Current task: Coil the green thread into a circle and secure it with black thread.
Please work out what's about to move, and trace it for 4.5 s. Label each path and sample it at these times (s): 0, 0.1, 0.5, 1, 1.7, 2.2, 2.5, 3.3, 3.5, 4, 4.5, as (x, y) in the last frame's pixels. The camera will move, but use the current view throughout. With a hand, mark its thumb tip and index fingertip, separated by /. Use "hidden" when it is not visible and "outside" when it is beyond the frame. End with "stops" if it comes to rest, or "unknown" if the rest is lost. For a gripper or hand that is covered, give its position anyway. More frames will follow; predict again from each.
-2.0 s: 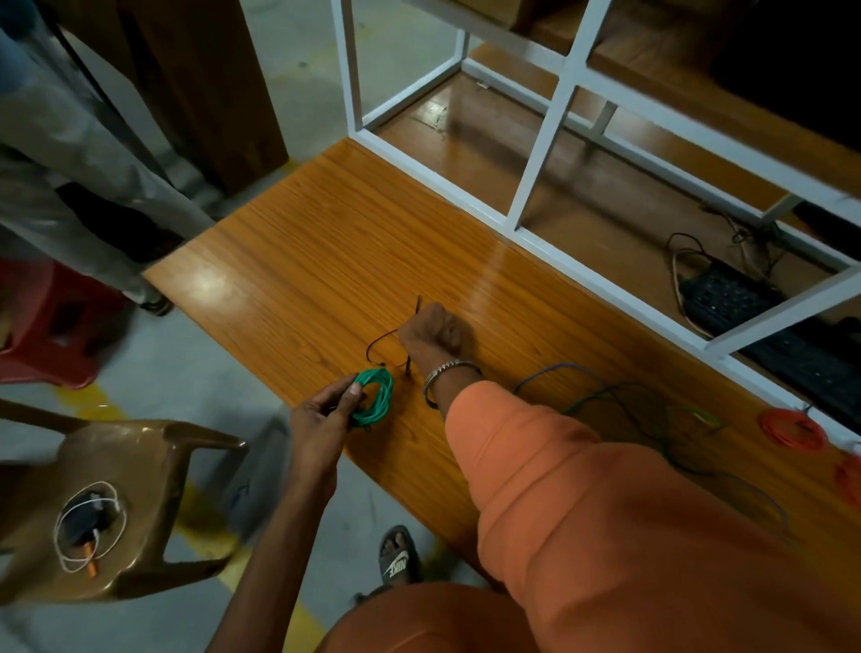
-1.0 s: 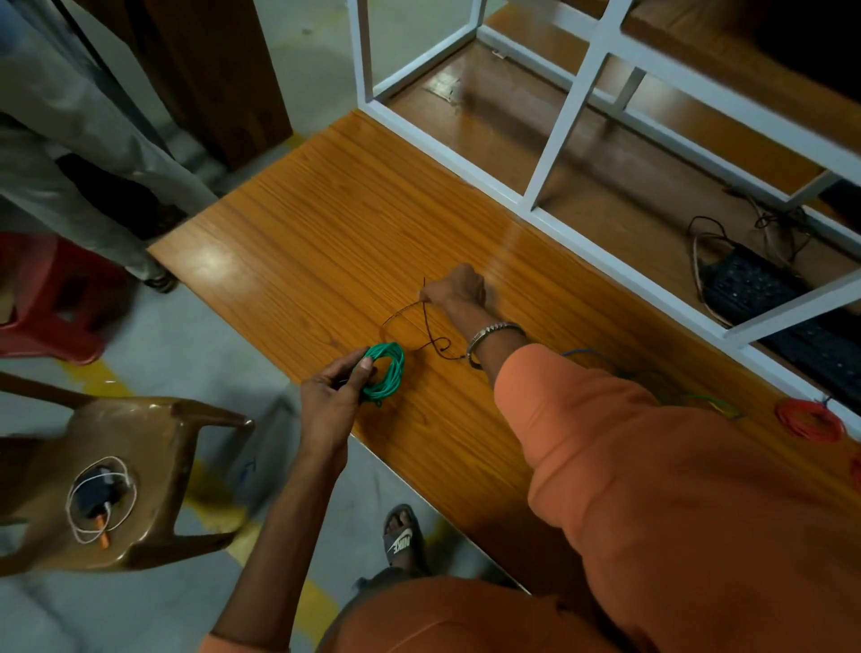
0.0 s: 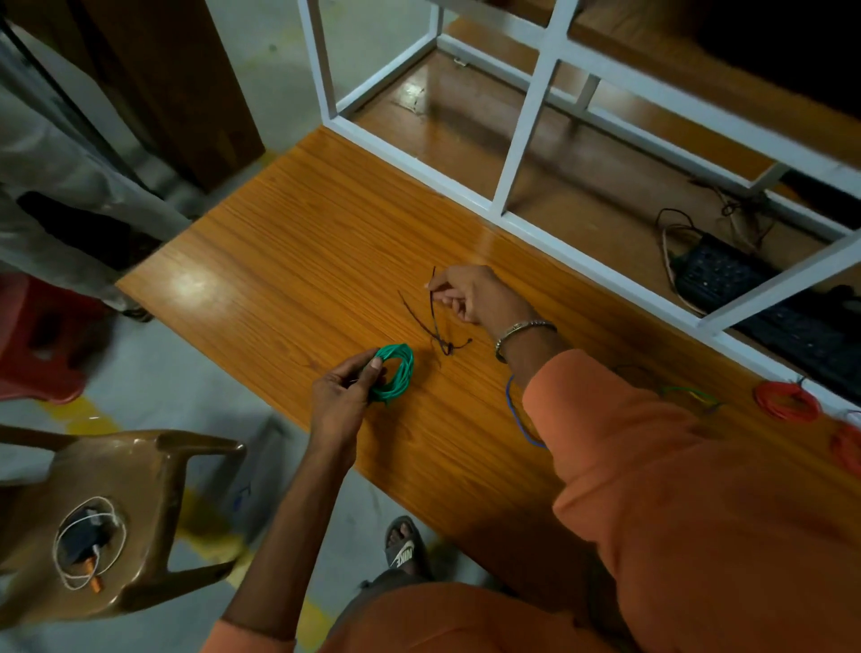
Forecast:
small green wire coil: (391, 372) (404, 361) (500, 340) (519, 385) (603, 366) (633, 375) (616, 370) (607, 373) (616, 375) (663, 388) (683, 395)
black tie: (433, 310) (445, 302) (584, 308) (601, 381) (629, 386) (637, 381) (621, 372) (631, 367) (641, 370) (674, 366) (698, 367)
left hand: (377, 361)/(378, 351) (388, 350)/(391, 339) (487, 330)/(487, 320) (508, 378)/(501, 372) (591, 358)/(587, 341) (623, 371)/(620, 351) (599, 360)/(600, 342) (597, 358)/(593, 340) (602, 361)/(597, 341) (650, 372)/(653, 352) (662, 384)/(693, 360)
right hand: (428, 291)/(429, 291) (444, 281)/(444, 281) (591, 299)/(589, 300) (627, 374)/(627, 377) (630, 389)/(625, 387) (638, 372)/(653, 372) (641, 406)/(632, 388) (711, 399)/(689, 399) (734, 382)/(711, 382) (719, 354)/(702, 366) (724, 361)/(695, 379)

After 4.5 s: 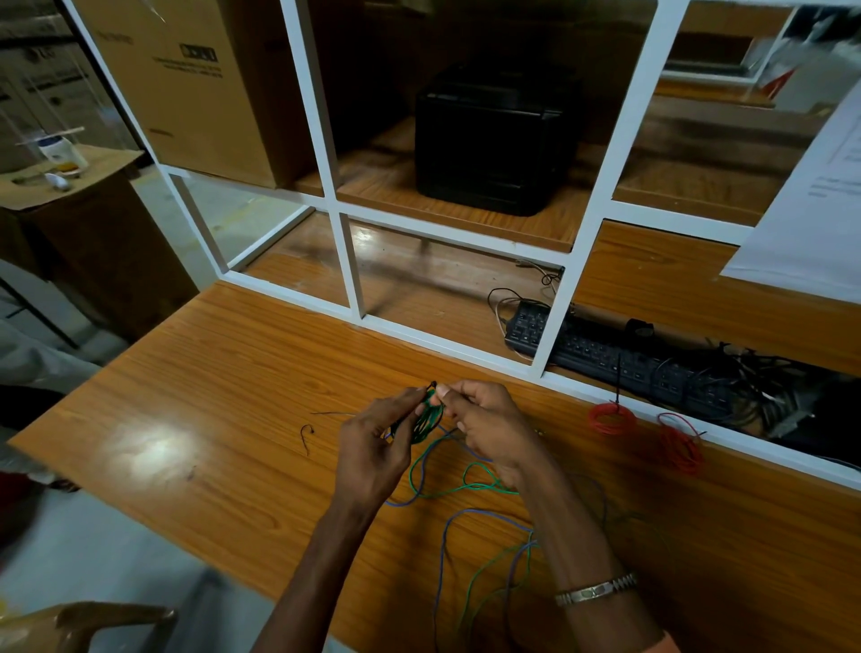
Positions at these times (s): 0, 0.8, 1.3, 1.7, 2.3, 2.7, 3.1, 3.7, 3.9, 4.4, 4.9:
small green wire coil: (426, 417) (427, 419) (429, 420) (432, 420) (434, 427) (443, 446) (445, 438) (453, 428) (473, 461) (453, 437) (493, 498)
black tie: (430, 393) (433, 392) (434, 392) (436, 394) (441, 403) (450, 408) (469, 389) (472, 384) (496, 391) (479, 382) (495, 418)
left hand: (412, 413)/(422, 388) (414, 410)/(425, 387) (413, 411)/(427, 387) (417, 412)/(428, 389) (418, 417)/(429, 395) (435, 431)/(447, 414) (436, 420)/(444, 403) (442, 409)/(452, 397) (457, 441)/(471, 427) (445, 421)/(452, 414) (492, 471)/(494, 463)
right hand: (444, 384)/(432, 403) (440, 385)/(431, 405) (441, 388)/(434, 408) (444, 388)/(437, 408) (437, 402)/(449, 396) (452, 391)/(457, 384) (481, 357)/(489, 355) (479, 347)/(486, 344) (503, 339)/(510, 337) (492, 346)/(502, 338) (477, 362)/(485, 358)

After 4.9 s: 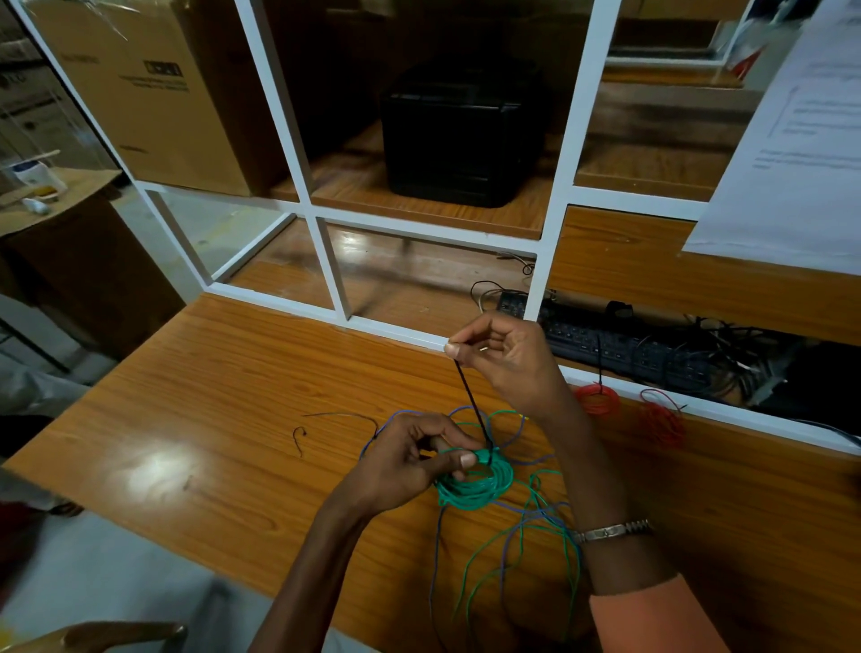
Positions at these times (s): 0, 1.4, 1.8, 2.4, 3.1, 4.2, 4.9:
small green wire coil: (475, 478) (554, 471) (560, 466) (572, 476) (601, 423) (632, 426) (632, 426)
black tie: (472, 401) (545, 406) (548, 397) (548, 391) (628, 391) stops
long green wire with yellow tip: (525, 509) (525, 509) (525, 509) (525, 509) (525, 509) (515, 493) (514, 475)
long blue wire: (491, 510) (491, 510) (491, 510) (491, 510) (491, 510) (491, 510) (465, 472)
left hand: (472, 452)/(474, 444) (543, 450)/(537, 446) (554, 442)/(551, 441) (561, 427)/(562, 434) (563, 403)/(562, 397) (483, 486)/(485, 478) (428, 420)/(431, 427)
right hand: (451, 349)/(459, 345) (563, 451)/(560, 436) (563, 453)/(566, 437) (570, 441)/(566, 444) (613, 417)/(617, 412) (529, 428)/(530, 430) (475, 354)/(473, 344)

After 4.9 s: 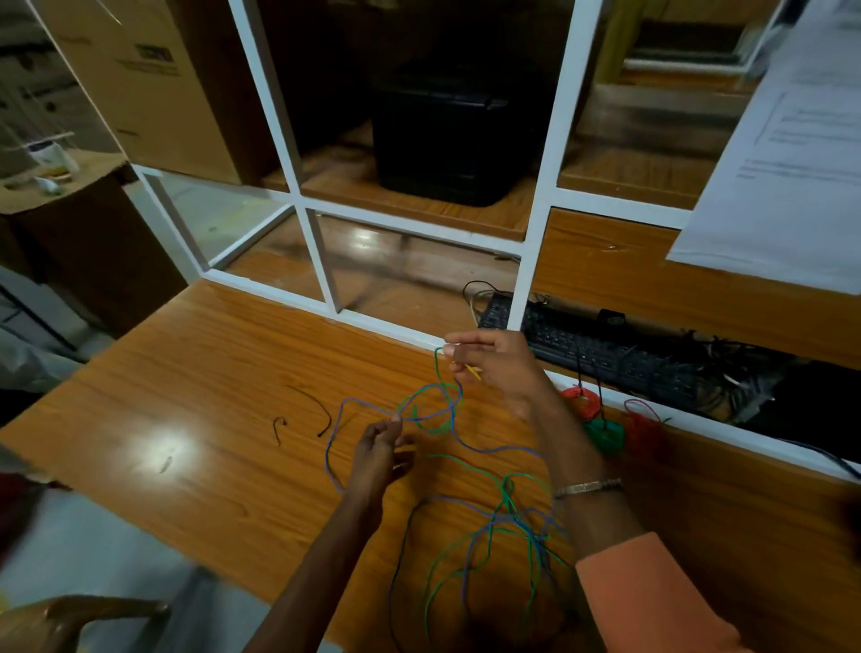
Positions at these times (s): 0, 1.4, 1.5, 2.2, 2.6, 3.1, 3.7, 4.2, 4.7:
long green wire with yellow tip: (484, 478) (510, 467) (519, 476) (543, 491) (586, 503) (573, 517) (586, 524) (571, 520) (569, 492)
long blue wire: (437, 471) (473, 450) (485, 452) (506, 476) (624, 555) stops
left hand: (400, 418)/(403, 425) (476, 421)/(454, 429) (487, 423)/(462, 430) (399, 437)/(413, 454) (485, 446)/(452, 412) (506, 379)/(508, 385) (528, 429)/(538, 436) (510, 428)/(509, 381) (487, 395)/(484, 413)
right hand: (446, 354)/(447, 344) (521, 368)/(515, 354) (526, 365)/(522, 350) (597, 375)/(601, 362) (589, 371)/(592, 348) (533, 467)/(499, 451) (593, 359)/(600, 346) (541, 452)/(527, 438) (528, 443)/(541, 500)

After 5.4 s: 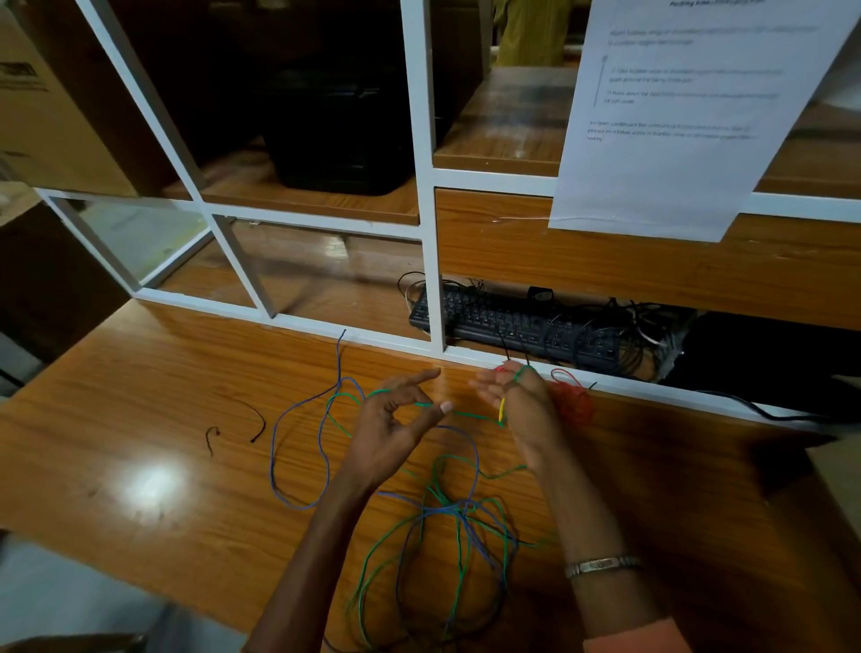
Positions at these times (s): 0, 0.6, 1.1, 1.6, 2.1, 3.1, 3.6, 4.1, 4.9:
long green wire with yellow tip: (491, 424) (442, 436) (526, 346) (456, 459) (527, 352) (566, 342) (489, 428) (501, 392) (549, 358)
left hand: (446, 406)/(436, 420) (393, 363)/(391, 397) (455, 412)/(433, 436) (413, 351)/(422, 348) (433, 392)/(430, 414) (447, 391)/(447, 403) (457, 389)/(447, 371) (446, 386)/(409, 338) (464, 388)/(462, 393)
right hand: (498, 386)/(492, 368) (429, 397)/(442, 465) (545, 302)/(519, 297) (427, 408)/(437, 496) (584, 314)/(511, 307) (621, 305)/(547, 286) (461, 368)/(456, 434) (460, 381)/(474, 420) (549, 313)/(530, 308)

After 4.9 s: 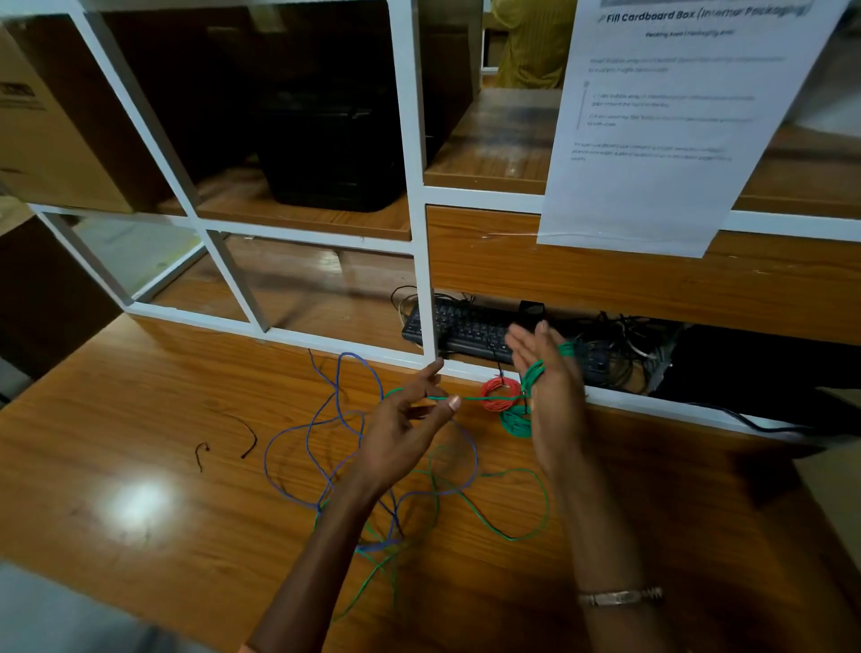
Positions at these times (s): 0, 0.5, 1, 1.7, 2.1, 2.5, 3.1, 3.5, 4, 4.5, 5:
long green wire with yellow tip: (538, 372) (477, 440) (559, 341) (463, 419) (521, 359) (536, 369) (471, 438) (527, 397) (505, 403) (481, 403) (572, 358)
left hand: (455, 402)/(453, 407) (453, 419)/(443, 355) (435, 395)/(428, 407) (441, 377)/(418, 375) (425, 375)/(432, 393) (472, 406)/(460, 411) (427, 376)/(425, 370) (384, 387)/(381, 397) (411, 377)/(458, 391) (440, 390)/(447, 403) (408, 404)/(412, 421)
right hand: (537, 327)/(519, 322) (454, 370)/(443, 481) (587, 305)/(545, 279) (449, 363)/(436, 447) (567, 321)/(512, 312) (492, 335)/(513, 337) (433, 406)/(449, 479) (517, 362)/(524, 411) (497, 365)/(498, 400) (502, 337)/(476, 388) (653, 339)/(599, 323)

